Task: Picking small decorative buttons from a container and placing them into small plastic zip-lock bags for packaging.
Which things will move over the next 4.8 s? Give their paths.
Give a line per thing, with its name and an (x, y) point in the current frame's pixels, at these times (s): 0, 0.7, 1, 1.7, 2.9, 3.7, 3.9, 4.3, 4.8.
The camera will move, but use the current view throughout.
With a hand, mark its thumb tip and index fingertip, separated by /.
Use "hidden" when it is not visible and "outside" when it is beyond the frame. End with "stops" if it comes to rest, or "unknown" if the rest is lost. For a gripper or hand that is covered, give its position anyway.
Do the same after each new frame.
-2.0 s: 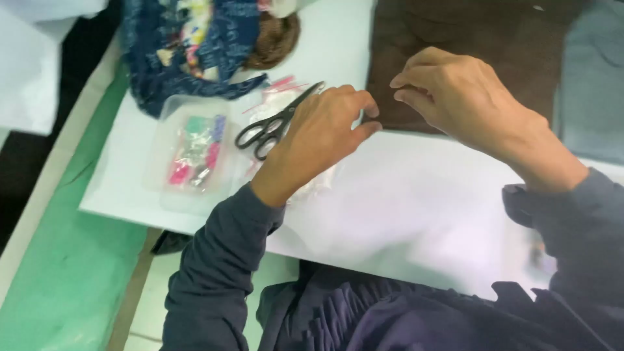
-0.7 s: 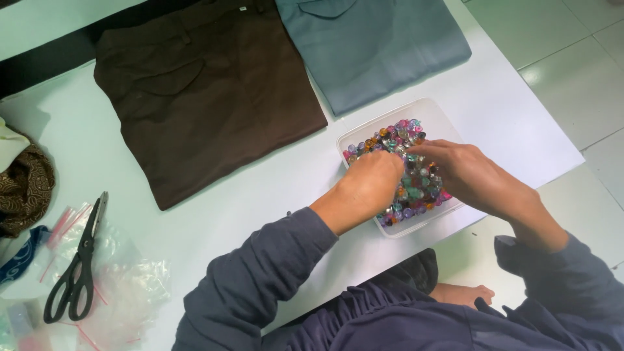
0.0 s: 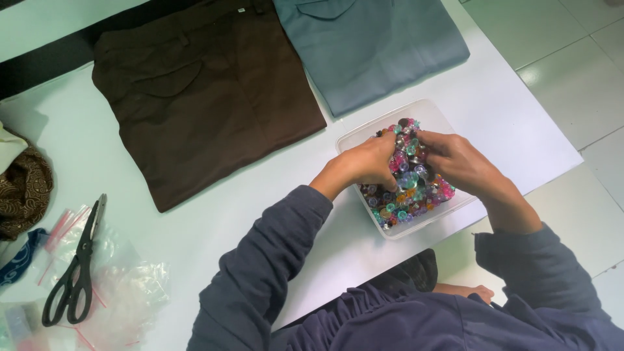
small round black button: hidden hidden hidden hidden (318, 194) (283, 211) (275, 215) stops
left hand: (391, 197)/(388, 150) (389, 202)/(388, 162) (407, 192)/(407, 153) (381, 167)/(392, 173) (312, 199)/(310, 196) (279, 207)/(283, 200) (342, 188)/(344, 181) (408, 187)/(410, 186) (405, 185)/(398, 181)
right hand: (427, 159)/(402, 138) (444, 174)/(407, 148) (454, 165)/(420, 137) (437, 176)/(423, 170) (326, 194)/(325, 189) (294, 223)/(288, 218) (361, 201)/(355, 190) (427, 191)/(425, 184) (412, 188)/(414, 180)

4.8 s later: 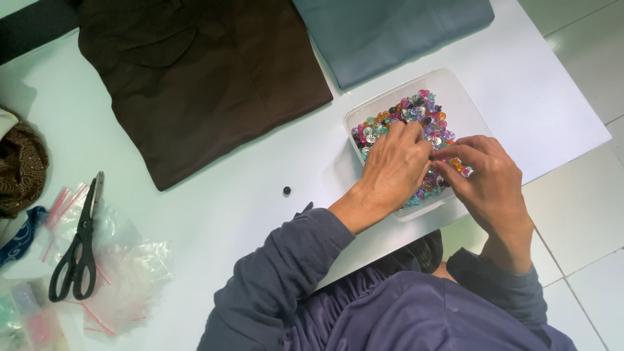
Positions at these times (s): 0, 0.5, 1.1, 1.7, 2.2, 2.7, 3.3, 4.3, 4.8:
small round black button: hidden (336, 173) (295, 189) stops
left hand: (426, 161)/(418, 157) (333, 179)/(331, 170) (295, 196)/(294, 188) (405, 169)/(403, 164) (436, 176)/(440, 178) (430, 177)/(421, 167) (302, 195)/(298, 184) (366, 180)/(363, 168) (391, 146)/(406, 144)
right hand: (434, 164)/(436, 156) (344, 175)/(344, 167) (305, 187)/(303, 185) (430, 161)/(429, 154) (457, 175)/(460, 173) (440, 171)/(441, 167) (311, 180)/(312, 179) (386, 193)/(386, 179) (444, 152)/(437, 141)

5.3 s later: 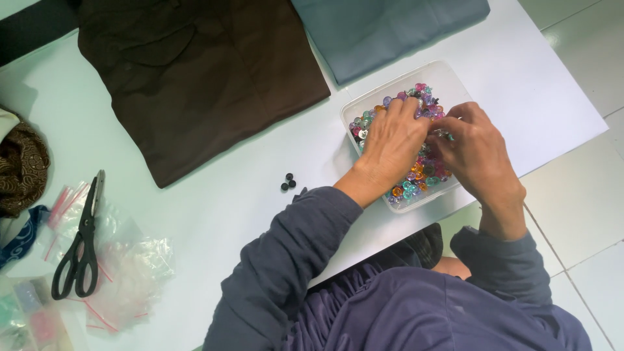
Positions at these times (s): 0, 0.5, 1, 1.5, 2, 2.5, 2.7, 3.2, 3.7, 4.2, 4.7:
small round black button: hidden hidden (313, 177) (295, 178) stops
small round black button: hidden hidden hidden hidden hidden hidden hidden (345, 175) (307, 182) (305, 180) (302, 182)
left hand: (414, 132)/(417, 133) (409, 139)/(408, 135) (280, 184)/(304, 180) (278, 190)/(287, 174) (369, 178)/(368, 169) (395, 177)/(393, 176) (392, 173)/(389, 168) (323, 180)/(333, 180) (287, 195)/(285, 170) (288, 195)/(286, 174) (358, 159)/(364, 164)
right hand: (435, 140)/(431, 128) (430, 138)/(425, 127) (319, 181)/(312, 173) (306, 181)/(299, 175) (379, 185)/(381, 175) (400, 188)/(414, 186) (396, 182)/(408, 181) (350, 181)/(348, 172) (309, 188)/(307, 182) (307, 188)/(305, 178) (380, 168)/(382, 159)

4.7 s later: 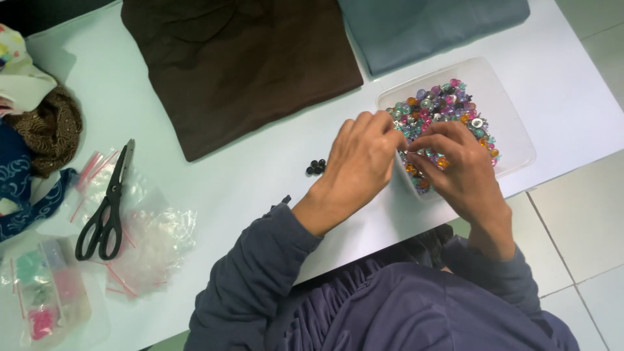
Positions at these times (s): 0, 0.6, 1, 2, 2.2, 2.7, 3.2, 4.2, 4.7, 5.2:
small round black button: hidden hidden hidden hidden hidden hidden hidden (362, 155) (325, 159) (328, 165)
left hand: (392, 145)/(397, 150) (399, 143)/(401, 142) (409, 159)/(410, 154) (324, 176)/(320, 153) (322, 175)/(320, 159) (366, 155)/(364, 143) (416, 169)/(415, 171) (333, 152)/(356, 152) (319, 179)/(319, 155) (318, 176)/(317, 153)
right hand: (411, 157)/(414, 147) (434, 157)/(435, 151) (425, 163)/(429, 159) (336, 163)/(334, 157) (332, 164)/(330, 157) (391, 162)/(381, 156) (438, 162)/(451, 177) (366, 158)/(365, 149) (332, 160)/(330, 153) (331, 166)/(328, 155)

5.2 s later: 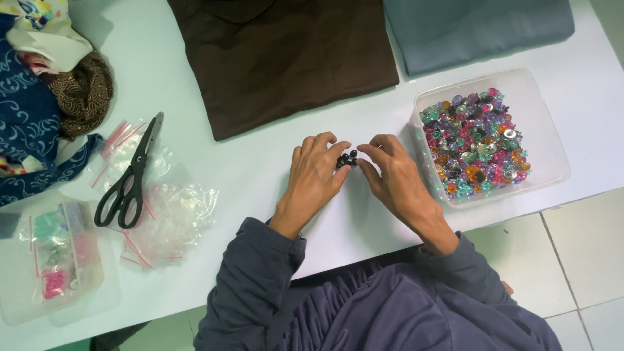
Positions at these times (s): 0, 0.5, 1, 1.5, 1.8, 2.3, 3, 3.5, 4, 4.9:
small round black button: hidden hidden hidden hidden hidden hidden (441, 128) (368, 151) (359, 153) (359, 153)
left hand: (344, 169)/(346, 147) (430, 134)/(429, 138) (428, 138)/(417, 144) (428, 137)/(417, 141) (428, 140)/(418, 143) (426, 138)/(419, 142) (417, 133)/(433, 131) (343, 153)/(358, 150) (340, 153)/(353, 147) (452, 130)/(457, 129)
right hand: (360, 160)/(359, 149) (438, 145)/(444, 139) (435, 154)/(442, 156) (437, 158)/(443, 156) (440, 158)/(443, 158) (435, 145)/(444, 146) (449, 128)/(445, 122) (376, 155)/(367, 145) (368, 159)/(364, 147) (487, 142)/(477, 131)

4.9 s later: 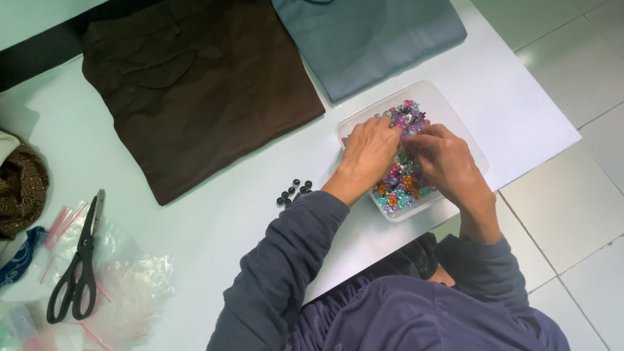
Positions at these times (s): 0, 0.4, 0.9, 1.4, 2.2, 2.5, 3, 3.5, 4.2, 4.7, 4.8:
small round black button: hidden hidden hidden (345, 169) (304, 192) (305, 192) stops
left hand: (385, 145)/(390, 143) (387, 132)/(394, 127) (385, 134)/(393, 133) (310, 168)/(334, 168) (284, 199)/(295, 184) (325, 160)/(340, 148) (396, 138)/(395, 124) (393, 150)/(391, 131) (375, 150)/(375, 144) stops
right hand: (417, 151)/(406, 143) (427, 123)/(420, 119) (409, 134)/(405, 129) (345, 176)/(339, 167) (305, 196)/(299, 189) (365, 156)/(359, 149) (417, 120)/(413, 115) (406, 124)/(403, 119) (413, 130)/(402, 124) (398, 144)/(393, 137) (397, 142)/(395, 136)

